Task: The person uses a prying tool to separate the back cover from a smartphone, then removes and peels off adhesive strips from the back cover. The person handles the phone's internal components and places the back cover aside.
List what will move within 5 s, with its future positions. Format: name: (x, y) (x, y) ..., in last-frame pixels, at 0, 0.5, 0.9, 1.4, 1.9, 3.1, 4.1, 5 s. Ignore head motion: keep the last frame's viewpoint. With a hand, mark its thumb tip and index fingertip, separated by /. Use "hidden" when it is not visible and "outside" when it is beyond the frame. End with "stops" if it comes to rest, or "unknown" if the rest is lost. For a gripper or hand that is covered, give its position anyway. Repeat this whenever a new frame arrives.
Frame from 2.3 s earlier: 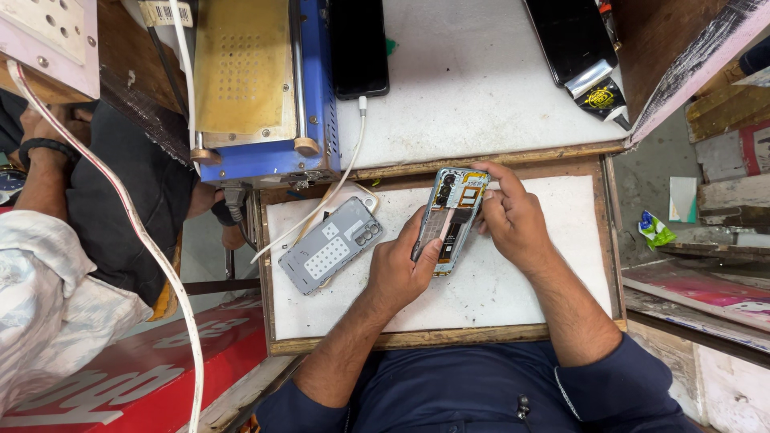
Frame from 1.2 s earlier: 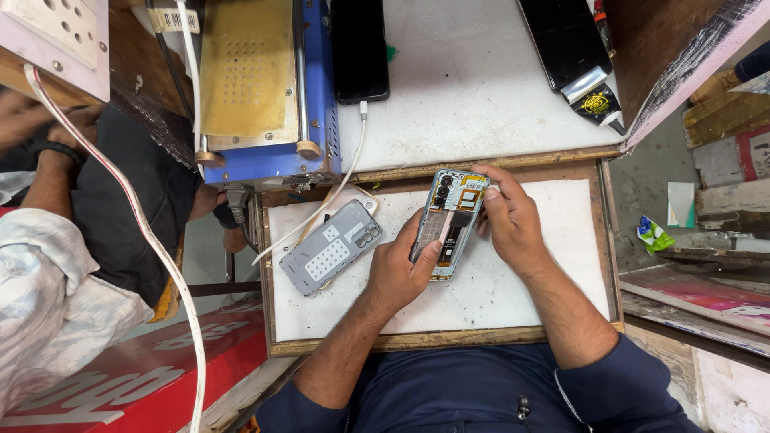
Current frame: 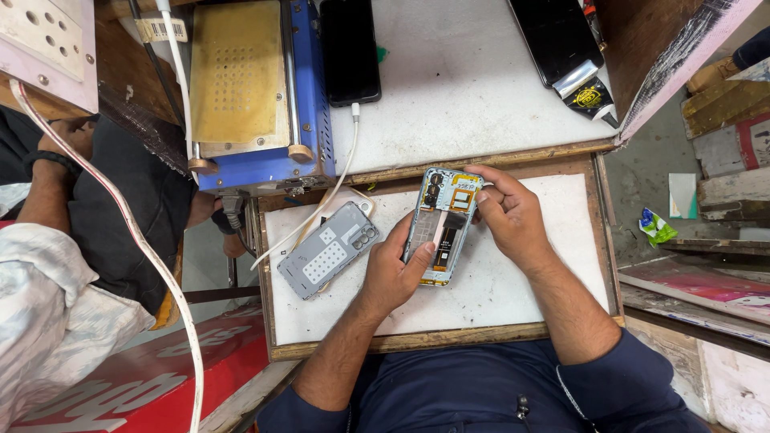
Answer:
left hand: (430, 246)/(424, 211) (434, 244)/(425, 210) (431, 244)/(423, 210) (431, 244)/(423, 209) (432, 243)/(422, 208) (431, 240)/(422, 205) (434, 239)/(430, 203) (233, 339)/(244, 217)
right hand: (479, 195)/(468, 172) (488, 186)/(470, 177) (483, 195)/(471, 174) (485, 193)/(473, 175) (486, 190)/(473, 172) (482, 183)/(468, 169) (484, 180)/(476, 166) (497, 168)/(504, 154)

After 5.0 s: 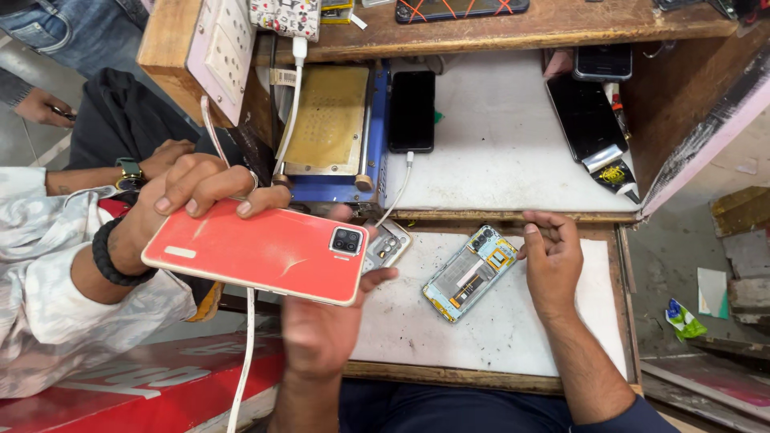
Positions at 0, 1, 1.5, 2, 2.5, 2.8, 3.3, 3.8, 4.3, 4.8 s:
opened smartphone with exposed internals: (470, 273) (470, 273) (470, 273) (482, 286) (478, 284) (474, 289) (486, 270) (482, 275) (467, 288) (485, 298)
left hand: (304, 315)/(323, 225) (160, 286)/(231, 195) (441, 296)/(423, 248) (444, 318)/(461, 272) (401, 297)/(395, 272) (431, 303)/(419, 275) (427, 281)/(432, 255) (424, 270)/(434, 260) (430, 260)/(438, 242) (449, 265)/(457, 254)
right hand: (529, 227)/(536, 216) (575, 392)/(529, 369) unknown

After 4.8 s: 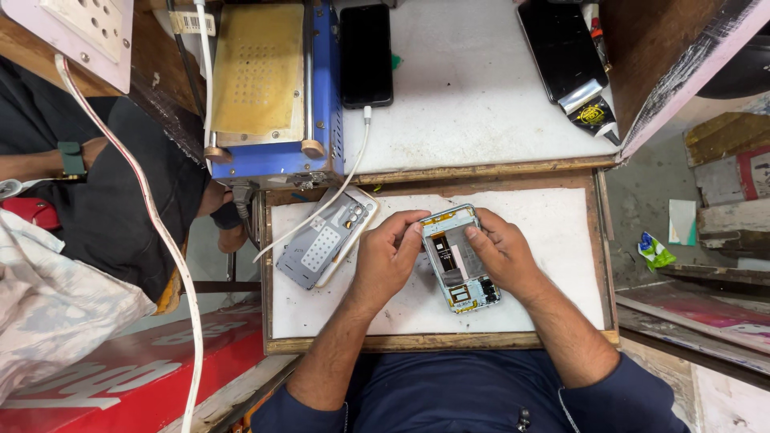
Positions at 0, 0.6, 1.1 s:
opened smartphone with exposed internals: (460, 259) (479, 249) (471, 246)
left hand: (420, 227)/(428, 214) (426, 237)/(418, 245) (416, 238)/(417, 230)
right hand: (468, 229)/(455, 220) (455, 227)/(444, 212) (448, 220)/(443, 209)

